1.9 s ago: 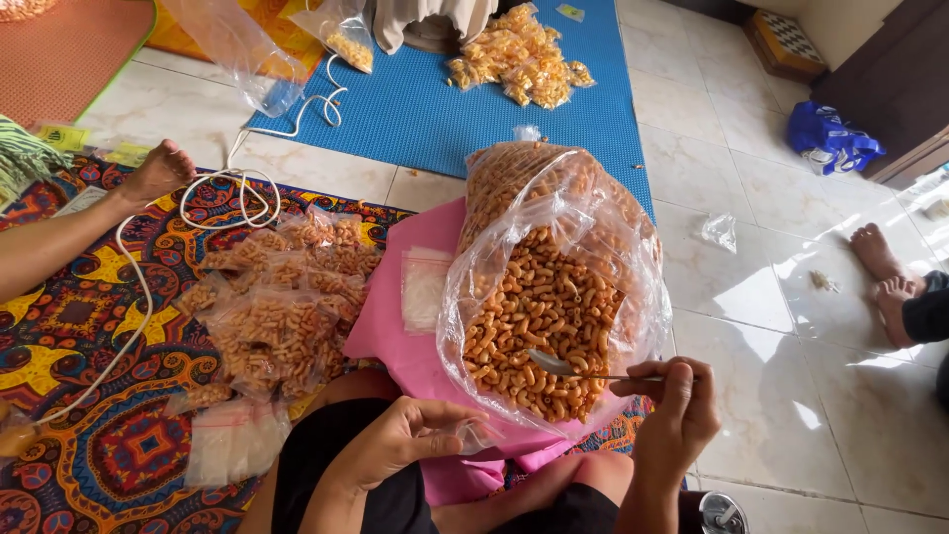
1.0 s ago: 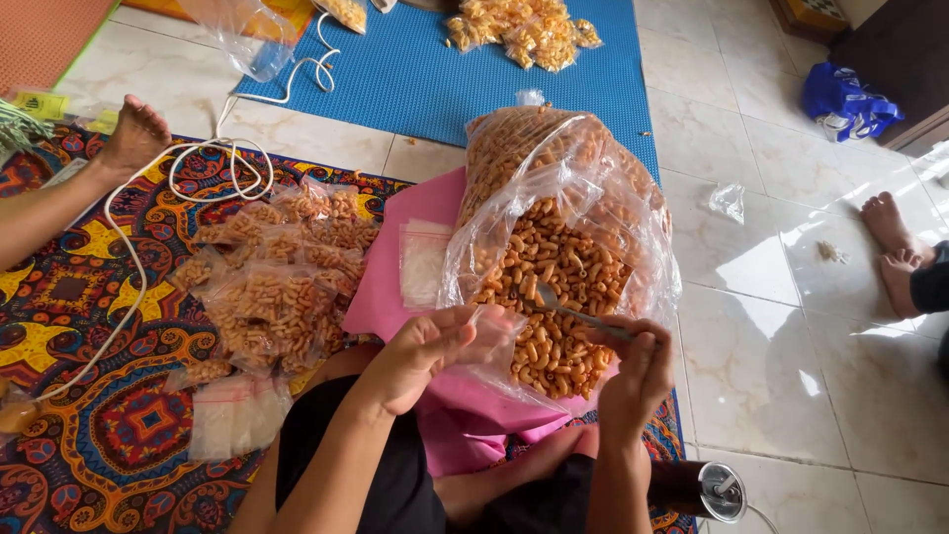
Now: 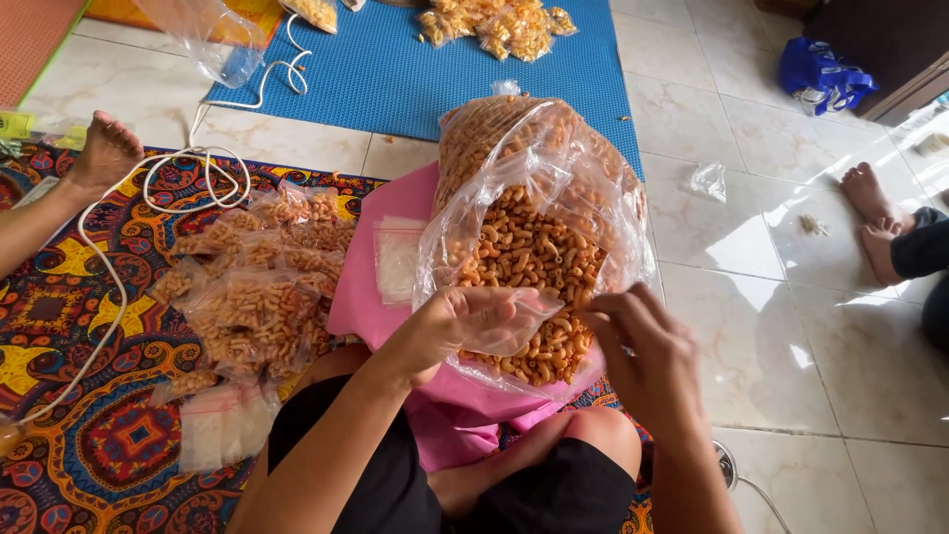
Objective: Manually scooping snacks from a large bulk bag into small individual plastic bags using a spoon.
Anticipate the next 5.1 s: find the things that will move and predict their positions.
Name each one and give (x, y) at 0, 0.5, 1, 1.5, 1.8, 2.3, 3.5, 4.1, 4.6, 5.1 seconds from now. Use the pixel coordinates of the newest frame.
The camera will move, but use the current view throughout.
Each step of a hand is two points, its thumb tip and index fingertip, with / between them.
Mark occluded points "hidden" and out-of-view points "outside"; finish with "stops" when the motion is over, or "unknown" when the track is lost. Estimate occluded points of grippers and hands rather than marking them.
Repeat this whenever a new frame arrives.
metal spoon: (620, 344) (613, 346) (606, 347) (580, 310) (550, 299) (627, 258) (566, 338) (585, 320) (622, 263) (587, 249)
small clear zip bag: (507, 320) (506, 352) (470, 331) (449, 321) (448, 319) (488, 311) (474, 288) (469, 292) (496, 310) (503, 301)
left hand: (507, 311)/(523, 303) (512, 333)/(525, 319) (470, 304)/(480, 293) (450, 294)/(463, 281) (448, 289)/(462, 279) (498, 276)/(515, 279) (477, 261)/(492, 254) (470, 263)/(485, 256) (501, 272)/(521, 275) (505, 261)/(521, 274)
right hand: (579, 314)/(582, 314) (535, 359)/(533, 359) (632, 297)/(603, 307) (655, 299)/(632, 306) (618, 293)/(593, 296) (729, 247)/(700, 239) (646, 319)/(619, 325) (659, 305)/(634, 306) (743, 244)/(705, 235) (679, 236)/(644, 225)

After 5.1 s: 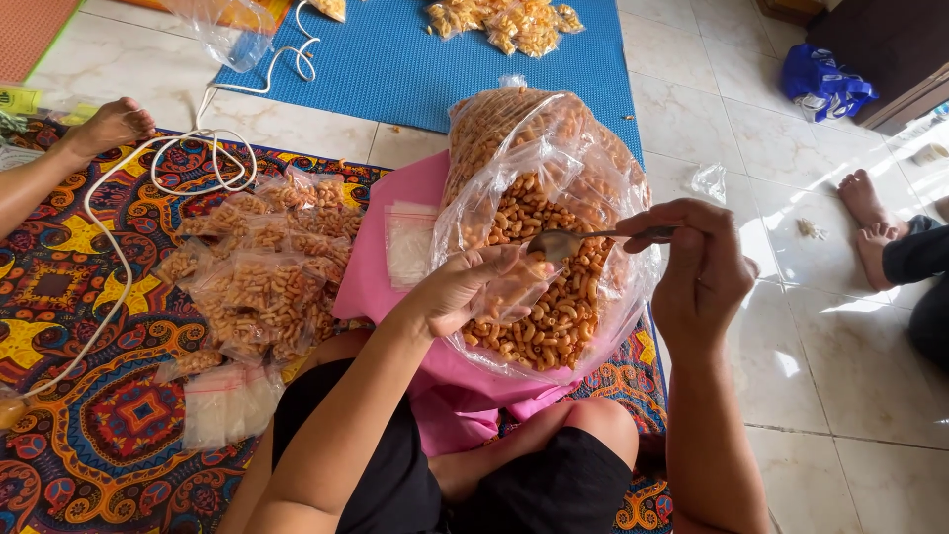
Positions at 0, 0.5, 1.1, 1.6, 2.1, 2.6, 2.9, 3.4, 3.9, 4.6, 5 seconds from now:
metal spoon: (601, 234) (584, 249) (654, 267) (581, 289) (590, 268) (629, 249) (606, 255) (655, 271) (575, 307) (636, 266) (601, 266)
small clear zip bag: (512, 288) (516, 283) (496, 275) (482, 272) (483, 275) (501, 288) (518, 294) (511, 285) (483, 260) (508, 286) (526, 296)
left hand: (516, 248)/(530, 262) (527, 247)/(546, 256) (499, 240)/(523, 240) (471, 231)/(498, 232) (473, 238)/(501, 235) (500, 247)/(523, 258) (513, 251)/(535, 259) (504, 254)/(536, 246) (458, 217)/(490, 229) (499, 247)/(520, 257) (516, 257)/(533, 275)
right hand: (692, 222)/(657, 213) (670, 228)/(633, 224) (790, 275)/(753, 256) (658, 295)/(638, 293) (666, 276)/(646, 275) (739, 261)/(712, 251) (701, 257)/(669, 242) (797, 283)/(766, 259) (658, 296)/(632, 301) (747, 280)/(719, 270) (694, 263)/(661, 251)

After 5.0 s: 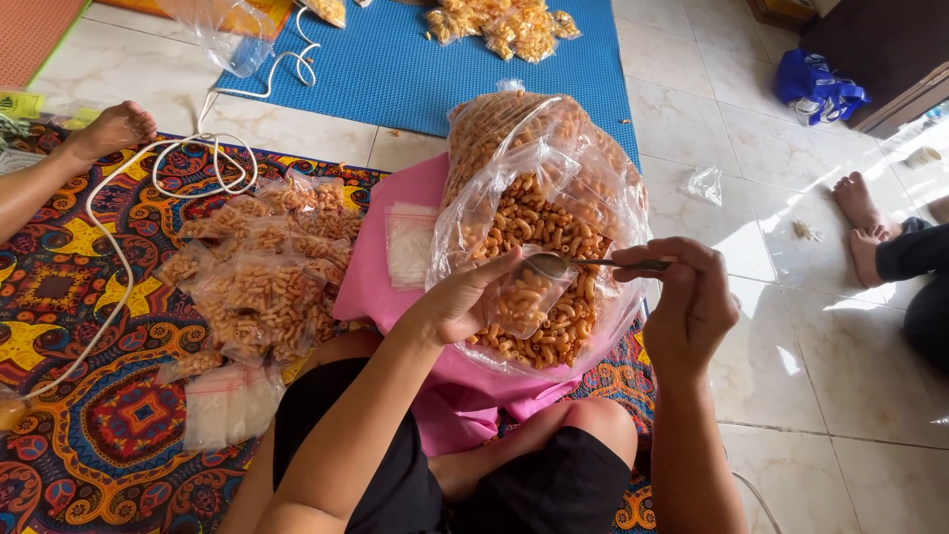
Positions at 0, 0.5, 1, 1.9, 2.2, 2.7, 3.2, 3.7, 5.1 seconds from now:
metal spoon: (596, 263) (615, 260) (579, 303) (609, 255) (606, 257) (598, 270) (597, 275) (575, 302) (611, 251)
small clear zip bag: (523, 295) (517, 295) (478, 259) (489, 276) (516, 294) (520, 302) (516, 305) (480, 268) (516, 291)
left hand: (513, 256)/(530, 274) (510, 257)/(524, 271) (466, 215)/(480, 233) (479, 237)/(508, 244) (511, 254)/(530, 264) (520, 268)/(534, 283) (523, 277)/(537, 289) (466, 225)/(498, 228) (512, 250)/(532, 273)
right hand: (687, 258)/(655, 247) (742, 264)/(703, 242) (667, 291)/(638, 297) (713, 272)/(684, 265) (710, 252)/(674, 239) (693, 270)/(653, 257) (702, 266)/(664, 257) (652, 297)/(626, 301) (717, 262)/(684, 250)

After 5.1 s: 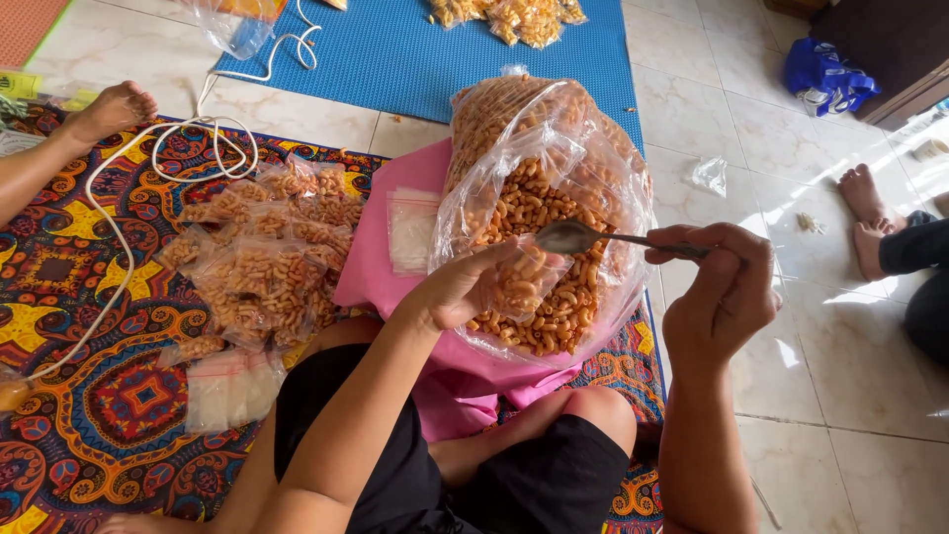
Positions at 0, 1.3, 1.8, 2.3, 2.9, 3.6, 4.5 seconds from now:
metal spoon: (623, 239) (617, 367) (606, 332) (579, 360) (567, 392) (591, 444) (565, 432)
small clear zip bag: (522, 279) (541, 302) (533, 312) (524, 316) (506, 342) (261, 272) hidden
left hand: (520, 236)/(538, 260) (540, 274)/(559, 274) (555, 307)/(554, 289) (534, 304)/(532, 293) (487, 339)/(488, 333) (252, 266)/(253, 271) (380, 218)/(369, 218)
right hand: (733, 251)/(698, 239) (586, 308)/(591, 294) (563, 313)/(568, 311) (551, 312)/(552, 307) (547, 350)/(548, 346) (574, 398)/(550, 408) (562, 368)/(536, 380)

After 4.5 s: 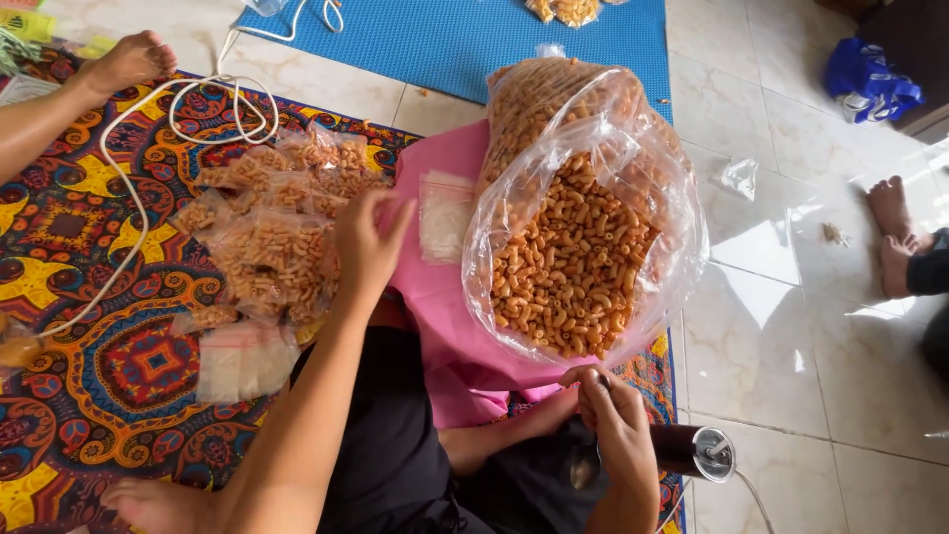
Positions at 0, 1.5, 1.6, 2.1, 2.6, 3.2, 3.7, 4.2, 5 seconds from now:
metal spoon: (590, 438) (566, 416) (578, 425) (618, 406) (582, 417) (575, 411) (585, 410) (592, 401) (618, 395)
small clear zip bag: hidden (491, 406) (508, 393) (569, 327) (554, 321) (531, 326) (538, 326) (538, 329) (575, 326)
left hand: (413, 203)/(401, 202) (501, 378)/(500, 375) (510, 379)/(503, 379) (543, 372)/(548, 367) (541, 359)/(541, 358) (539, 362)/(527, 369) (550, 362)/(540, 366) (545, 367)/(541, 364) (553, 360)/(543, 345)
right hand: (591, 372)/(563, 382) (516, 397)/(516, 397) (541, 394)/(541, 399) (588, 366)/(588, 354) (553, 377)/(553, 363) (542, 376)/(546, 360) (549, 373)/(552, 363) (557, 370)/(566, 348) (587, 360)/(585, 344)

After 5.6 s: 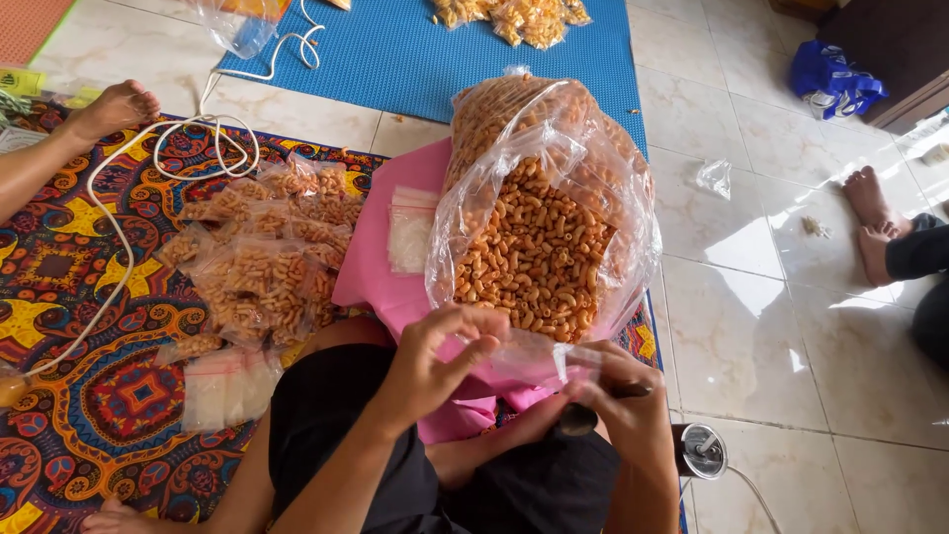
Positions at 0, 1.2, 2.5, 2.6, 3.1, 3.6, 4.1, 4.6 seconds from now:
metal spoon: (596, 405) (627, 258) (615, 261) (603, 261) (583, 270) (568, 308) (591, 324) (552, 318)
small clear zip bag: (537, 357) (465, 332) (471, 357) (475, 357) (470, 348) (463, 362) (459, 370) (460, 372)
left hand: (495, 344)/(499, 329) (456, 323)/(478, 310) (468, 345)/(491, 334) (473, 344)/(495, 331) (465, 338)/(488, 326) (460, 358)/(485, 345) (455, 366)/(480, 353) (456, 373)/(482, 352)
right hand: (567, 389)/(565, 359) (633, 292)/(618, 284) (623, 298)/(604, 296) (617, 290)/(596, 290) (608, 311)/(585, 304) (583, 306)/(572, 300) (668, 294)/(654, 299) (630, 283)/(608, 293)

